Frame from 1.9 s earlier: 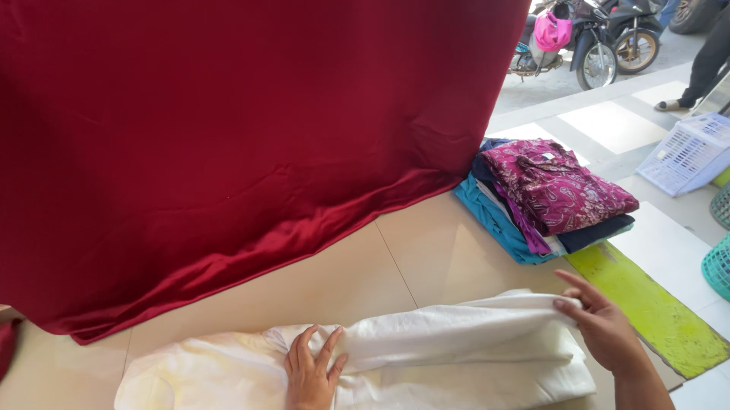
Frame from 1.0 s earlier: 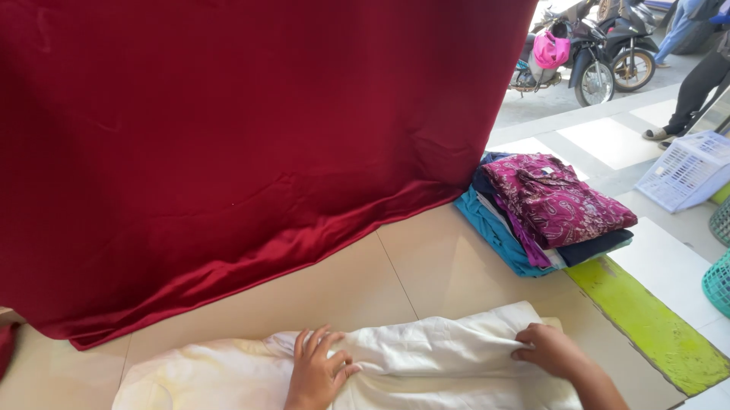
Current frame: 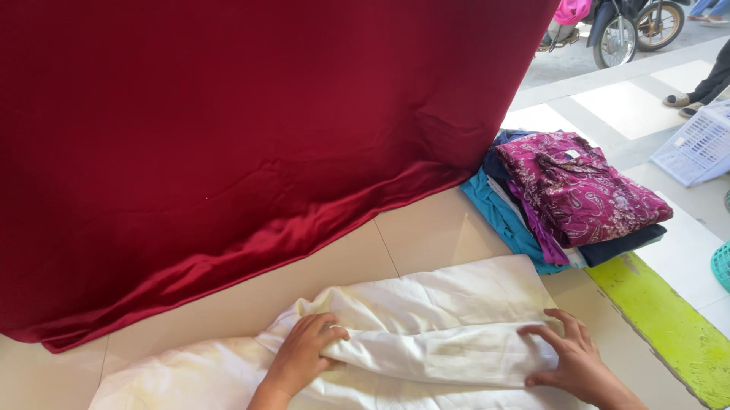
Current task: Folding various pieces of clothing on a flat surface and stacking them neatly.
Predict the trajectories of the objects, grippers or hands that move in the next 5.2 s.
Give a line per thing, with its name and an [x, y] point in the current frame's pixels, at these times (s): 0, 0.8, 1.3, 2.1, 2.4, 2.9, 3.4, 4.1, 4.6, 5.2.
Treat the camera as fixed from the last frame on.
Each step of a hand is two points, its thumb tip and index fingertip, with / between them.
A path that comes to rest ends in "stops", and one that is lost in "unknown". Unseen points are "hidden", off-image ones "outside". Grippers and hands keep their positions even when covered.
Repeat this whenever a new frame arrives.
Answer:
white trousers: [365, 353] [372, 335] [374, 326] [386, 335] [386, 336] [382, 333] [373, 352] [381, 370] [366, 393] [337, 402]
left hand: [335, 364]/[345, 337] [341, 291]/[340, 283] [340, 296]/[335, 282] [318, 324]/[320, 303] [323, 294]/[321, 273] [369, 318]/[356, 282] [376, 340]/[360, 303] outside/[383, 377] outside outside
right hand: [522, 380]/[521, 333] [489, 293]/[490, 283] [521, 289]/[522, 283] [554, 292]/[553, 273] [550, 275]/[553, 251] [465, 305]/[471, 275] [516, 305]/[530, 278] [565, 356]/[585, 331] [464, 373]/[470, 333] outside

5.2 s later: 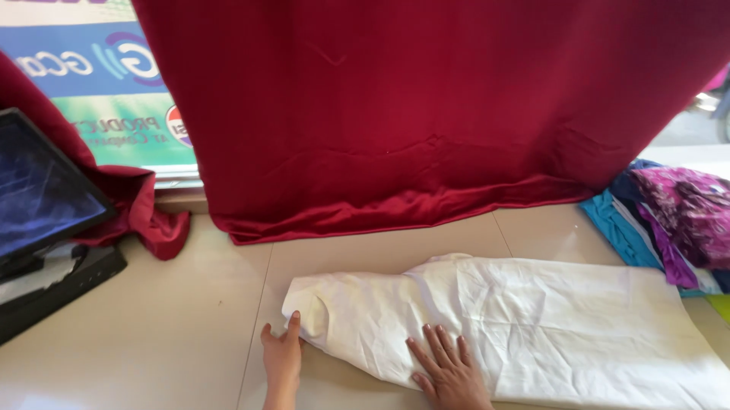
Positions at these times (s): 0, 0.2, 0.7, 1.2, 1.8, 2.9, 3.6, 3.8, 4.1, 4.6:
white trousers: [490, 328] [485, 329] [479, 326] [554, 329] [573, 333] [581, 337] [519, 333] [501, 327] [503, 322] [480, 325]
left hand: [297, 318]/[270, 330] [302, 315]/[278, 324] [310, 317]/[308, 295] [459, 298]/[433, 250] [527, 346]/[522, 303] [515, 339]/[511, 309] [481, 327]/[469, 291] [477, 340]/[461, 300] [479, 335]/[468, 297] [469, 332]/[461, 294]
right hand: [413, 376]/[414, 338] [410, 378]/[410, 340] [383, 328]/[382, 300] [477, 336]/[446, 322] [537, 377]/[515, 361] [546, 343]/[547, 340] [530, 332]/[541, 297] [630, 340]/[649, 320] [675, 345]/[711, 345] [678, 349]/[655, 354]

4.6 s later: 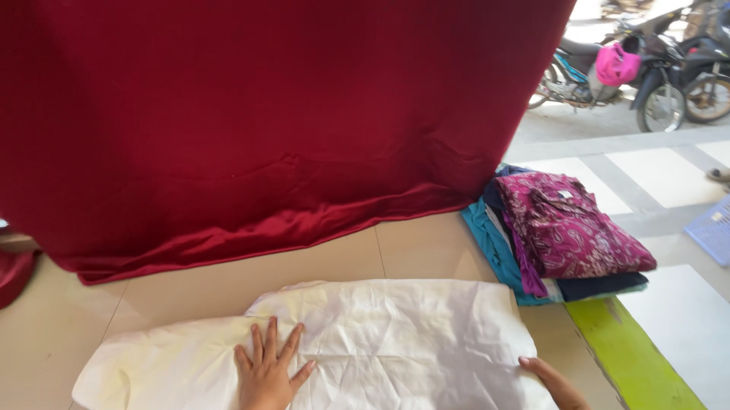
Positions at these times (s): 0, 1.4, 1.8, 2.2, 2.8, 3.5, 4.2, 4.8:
white trousers: [331, 353] [276, 369] [260, 373] [272, 375] [312, 377] [278, 377] [269, 375] [279, 375]
left hand: [312, 363]/[296, 325] [308, 371]/[294, 334] [314, 376]/[304, 330] [340, 396]/[326, 353] [341, 391]/[345, 362] [254, 359]/[268, 347] [201, 371]/[186, 346] [174, 386]/[175, 390]
right hand: [531, 356]/[518, 361] outside outside/[389, 388] [411, 387]/[423, 364] [472, 370]/[464, 378] outside/[266, 390] [238, 390]/[277, 343] [273, 374]/[297, 331]

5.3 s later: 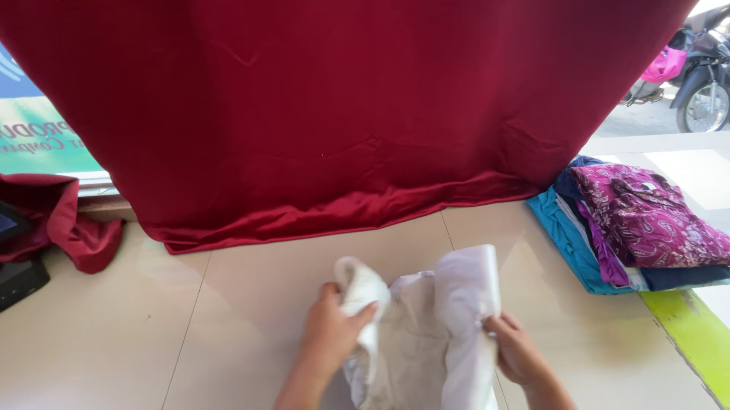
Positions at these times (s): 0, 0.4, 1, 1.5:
white trousers: [420, 336] [478, 332] [486, 329] [494, 330]
left hand: [372, 313]/[345, 296] [479, 373]/[478, 322] [476, 336]/[466, 312] [477, 315]/[442, 285]
right hand: [487, 324]/[475, 315] [552, 319]/[535, 309] [556, 325]/[539, 320] [574, 327]/[554, 319]

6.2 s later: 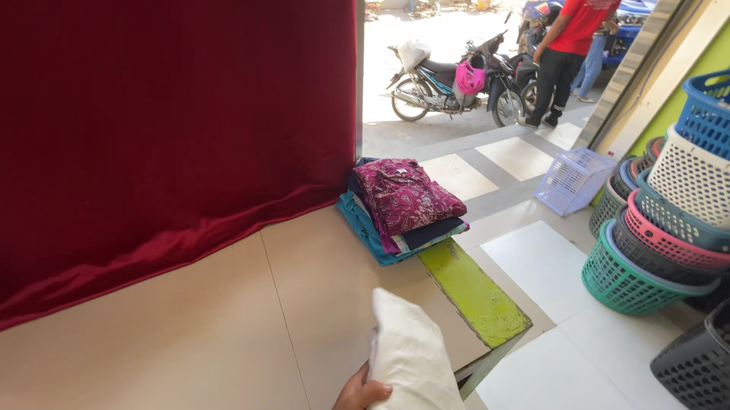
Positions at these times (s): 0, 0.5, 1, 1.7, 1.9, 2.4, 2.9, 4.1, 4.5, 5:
white trousers: [411, 355] [432, 307] [434, 238] [410, 181] [408, 178] [409, 180] [414, 167] hidden hidden hidden
left hand: [383, 392]/[393, 342] [394, 354]/[404, 309] [394, 278]/[395, 250] [394, 205]/[371, 195] [389, 204]/[368, 190] [404, 217]/[385, 195] [404, 246]/[385, 210] outside outside outside

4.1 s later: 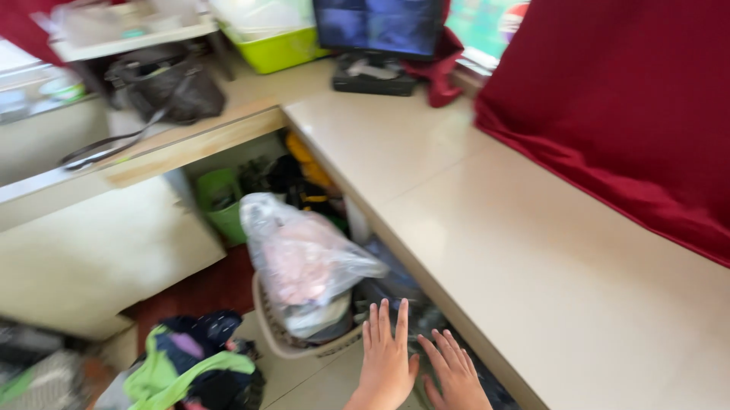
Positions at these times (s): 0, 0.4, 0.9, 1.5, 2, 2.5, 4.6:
orange floral garment: hidden outside outside outside outside outside [150, 367]
left hand: [413, 359]/[402, 305] [293, 349]/[258, 311] [258, 352]/[227, 348] [223, 385]/[207, 393] outside outside [123, 388]/[125, 382]
right hand: [427, 382]/[424, 340] [317, 362]/[300, 336] [280, 339]/[261, 340] [246, 353]/[241, 355] outside [148, 393]/[148, 393] [220, 343]/[212, 342]

